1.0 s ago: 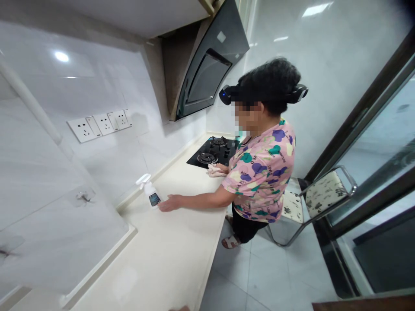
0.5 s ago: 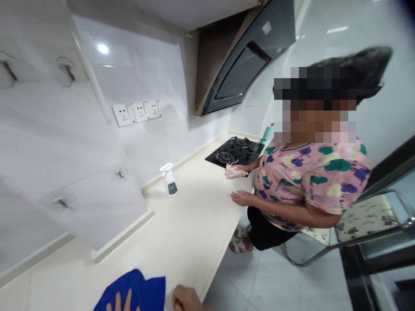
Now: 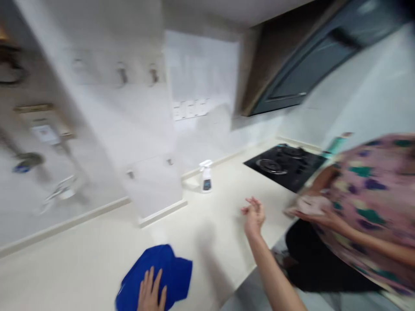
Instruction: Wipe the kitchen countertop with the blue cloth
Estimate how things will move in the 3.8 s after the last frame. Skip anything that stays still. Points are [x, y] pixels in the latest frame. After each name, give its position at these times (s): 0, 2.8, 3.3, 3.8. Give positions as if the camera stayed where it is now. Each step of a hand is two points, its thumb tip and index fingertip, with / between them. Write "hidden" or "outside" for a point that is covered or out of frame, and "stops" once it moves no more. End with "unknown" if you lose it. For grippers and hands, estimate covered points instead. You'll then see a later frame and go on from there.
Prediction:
blue cloth: [156, 275] [180, 257] stops
steel wool scrubber: hidden outside [295, 308] [211, 246]
left hand: [161, 289]/[160, 272] outside [296, 301]/[296, 299] [215, 245]/[217, 241]

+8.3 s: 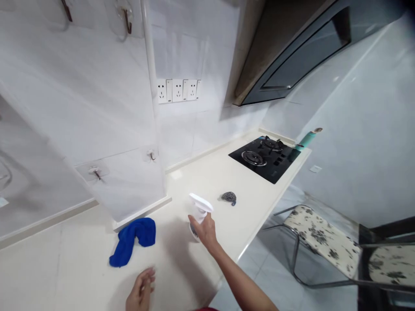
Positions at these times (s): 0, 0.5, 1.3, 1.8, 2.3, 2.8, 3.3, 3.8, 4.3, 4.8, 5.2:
white spray bottle: [199, 216] [188, 254] [176, 278] [168, 277] [147, 302] outside outside outside outside outside outside
left hand: [148, 278]/[149, 272] [175, 286]/[168, 261] [168, 304]/[161, 276] [185, 303]/[166, 268] unknown
right hand: [191, 215]/[199, 211] [182, 263]/[187, 244] [176, 291]/[180, 252] [164, 296]/[162, 276] outside/[147, 273] outside outside outside unknown

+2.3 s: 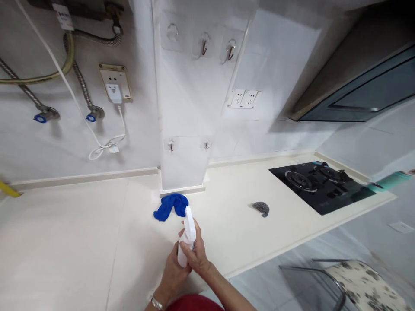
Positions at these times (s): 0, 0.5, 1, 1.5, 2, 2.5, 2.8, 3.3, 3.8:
white spray bottle: [187, 236] [162, 245] [126, 255] [107, 257] [70, 253] [62, 257] [62, 285] outside [129, 266]
right hand: [183, 244]/[189, 220] [153, 252]/[153, 230] [105, 261]/[108, 244] [76, 264]/[80, 247] [17, 263]/[31, 252] [3, 271]/[18, 261] outside/[10, 302] outside [103, 263]/[108, 255]

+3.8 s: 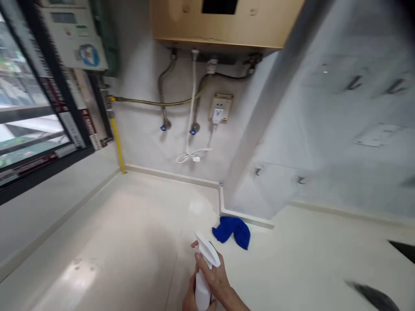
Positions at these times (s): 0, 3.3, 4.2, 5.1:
blue cloth: [232, 230] [232, 230] [281, 273] [103, 289]
white spray bottle: [205, 270] [301, 224] stops
right hand: [196, 255]/[193, 248] [315, 232]/[312, 224] [282, 273]/[285, 264] [110, 292]/[102, 282]

